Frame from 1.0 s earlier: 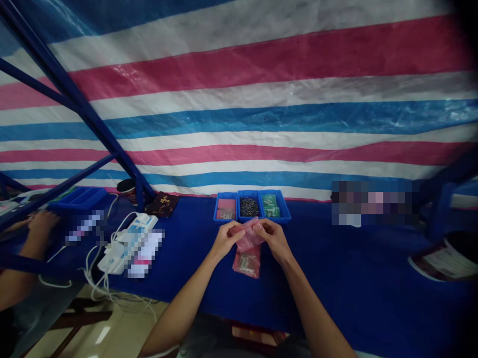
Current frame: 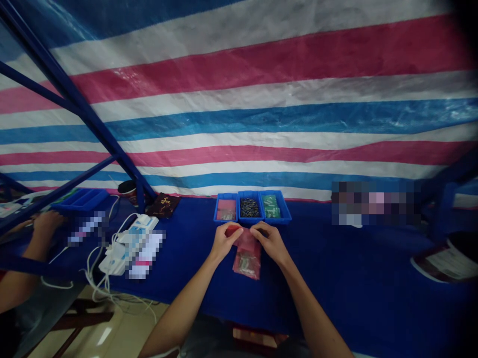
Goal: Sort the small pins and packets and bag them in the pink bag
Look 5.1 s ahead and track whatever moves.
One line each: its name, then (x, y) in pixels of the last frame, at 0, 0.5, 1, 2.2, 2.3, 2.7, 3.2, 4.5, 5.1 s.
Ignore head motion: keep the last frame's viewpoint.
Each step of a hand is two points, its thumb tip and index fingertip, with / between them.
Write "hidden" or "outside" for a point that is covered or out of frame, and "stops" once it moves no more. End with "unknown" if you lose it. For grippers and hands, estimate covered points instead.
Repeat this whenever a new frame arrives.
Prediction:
pink bag of small parts: (246, 241) (244, 242) (245, 241) (241, 223) (243, 225) (244, 230) stops

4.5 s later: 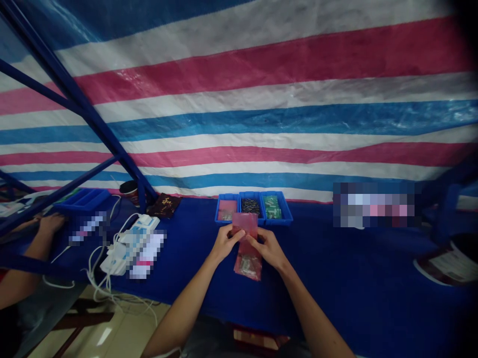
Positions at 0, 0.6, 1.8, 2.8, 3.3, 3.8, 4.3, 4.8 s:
pink bag of small parts: (245, 228) (247, 228) (217, 198) (233, 238) (223, 204) (228, 206) (231, 209) (232, 212)
left hand: (244, 232)/(244, 233) (242, 228)/(242, 235) (215, 200)/(214, 204) (247, 233)/(248, 232) (222, 196)/(221, 197) (225, 200)/(226, 195) (227, 208)/(232, 197) (230, 217)/(237, 204)
right hand: (247, 237)/(243, 236) (249, 235)/(247, 241) (262, 223)/(263, 231) (250, 238)/(250, 240) (260, 223)/(258, 228) (258, 225)/(258, 231) (256, 226)/(256, 232) (256, 228)/(256, 233)

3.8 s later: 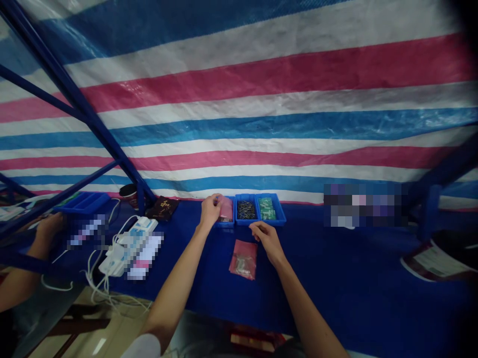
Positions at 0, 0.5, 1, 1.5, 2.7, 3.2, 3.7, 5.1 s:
pink bag of metal pins: (243, 260) (243, 260) (243, 260) (243, 260) (243, 248) (243, 230) (241, 228) (246, 223)
left hand: (221, 202)/(222, 197) (223, 210)/(228, 199) (226, 218)/(233, 206) (225, 219)/(234, 209) (243, 239)/(237, 244) (242, 236)/(238, 242) (241, 234)/(240, 237) (241, 234)/(236, 240)
right hand: (251, 225)/(252, 231) (250, 226)/(250, 232) (249, 228)/(250, 233) (239, 249)/(242, 246) (246, 234)/(248, 234) (242, 235)/(241, 232) (242, 237)/(242, 237) (243, 233)/(243, 231)

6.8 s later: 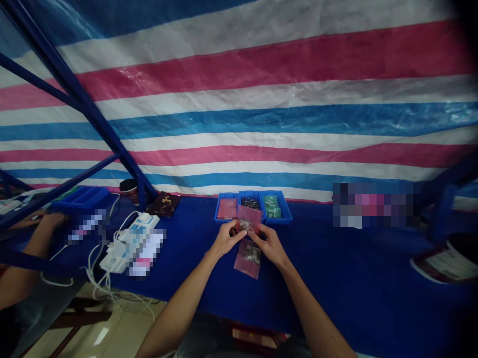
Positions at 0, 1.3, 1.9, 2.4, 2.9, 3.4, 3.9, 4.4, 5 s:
pink bag of metal pins: (249, 221) (252, 228) (249, 228) (229, 203) (232, 208) (232, 210) (232, 209) (227, 207) (227, 207)
pink bag of metal pins: (248, 259) (248, 259) (248, 259) (248, 259) (248, 259) (249, 257) (249, 254) (246, 240) (247, 236)
left hand: (246, 231)/(246, 229) (246, 231)/(243, 234) (245, 230)/(241, 233) (226, 202)/(224, 194) (233, 209)/(237, 201) (232, 216)/(238, 208) (234, 212)/(237, 201) (248, 228)/(247, 232) (243, 227)/(249, 228)
right hand: (249, 232)/(251, 237) (250, 231)/(248, 228) (252, 231)/(249, 231) (260, 223)/(259, 224) (256, 227)/(257, 230) (248, 250)/(251, 243) (249, 244)/(251, 240) (252, 234)/(256, 227) (254, 230)/(255, 223)

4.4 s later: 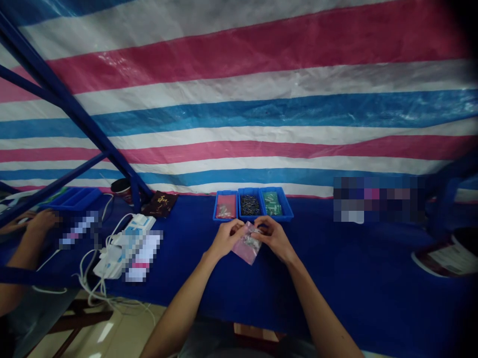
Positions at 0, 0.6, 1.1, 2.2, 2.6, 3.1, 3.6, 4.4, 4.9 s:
pink bag of metal pins: (247, 243) (248, 238) (248, 237) (252, 244) (251, 245) (252, 242) (249, 241) (248, 241) (222, 204)
left hand: (248, 229)/(247, 232) (244, 227)/(249, 227) (246, 229)/(249, 226) (248, 232)/(246, 240) (248, 234)/(245, 242) (249, 235)/(249, 240) (248, 233)/(249, 236) (249, 236)/(250, 232) (221, 201)/(221, 201)
right hand: (253, 235)/(257, 226) (255, 231)/(256, 223) (255, 227)/(253, 231) (253, 231)/(250, 235) (252, 233)/(247, 236) (252, 235)/(246, 237) (252, 236)/(248, 239) (251, 241)/(247, 243) (263, 226)/(260, 235)

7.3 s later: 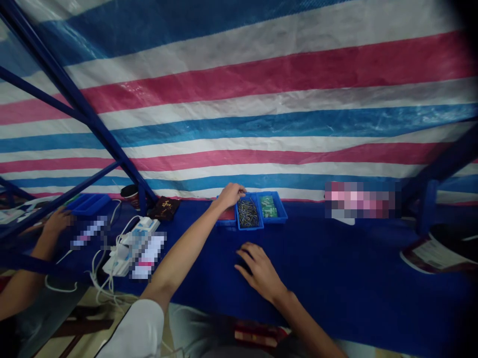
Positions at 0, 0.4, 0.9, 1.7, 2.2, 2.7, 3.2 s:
blue tray of dark pins: (249, 213) (249, 215) (249, 216) (248, 221) (248, 224) stops
left hand: (244, 196)/(247, 194) (244, 197)/(247, 195) (246, 200)/(250, 196) (241, 213)/(250, 208) (240, 220)/(248, 216) (238, 226)/(248, 222) (240, 232)/(250, 227)
right hand: (239, 265)/(237, 252) (239, 271)/(229, 263) (240, 261)/(229, 255) (240, 256)/(230, 249) (240, 256)/(230, 250) stops

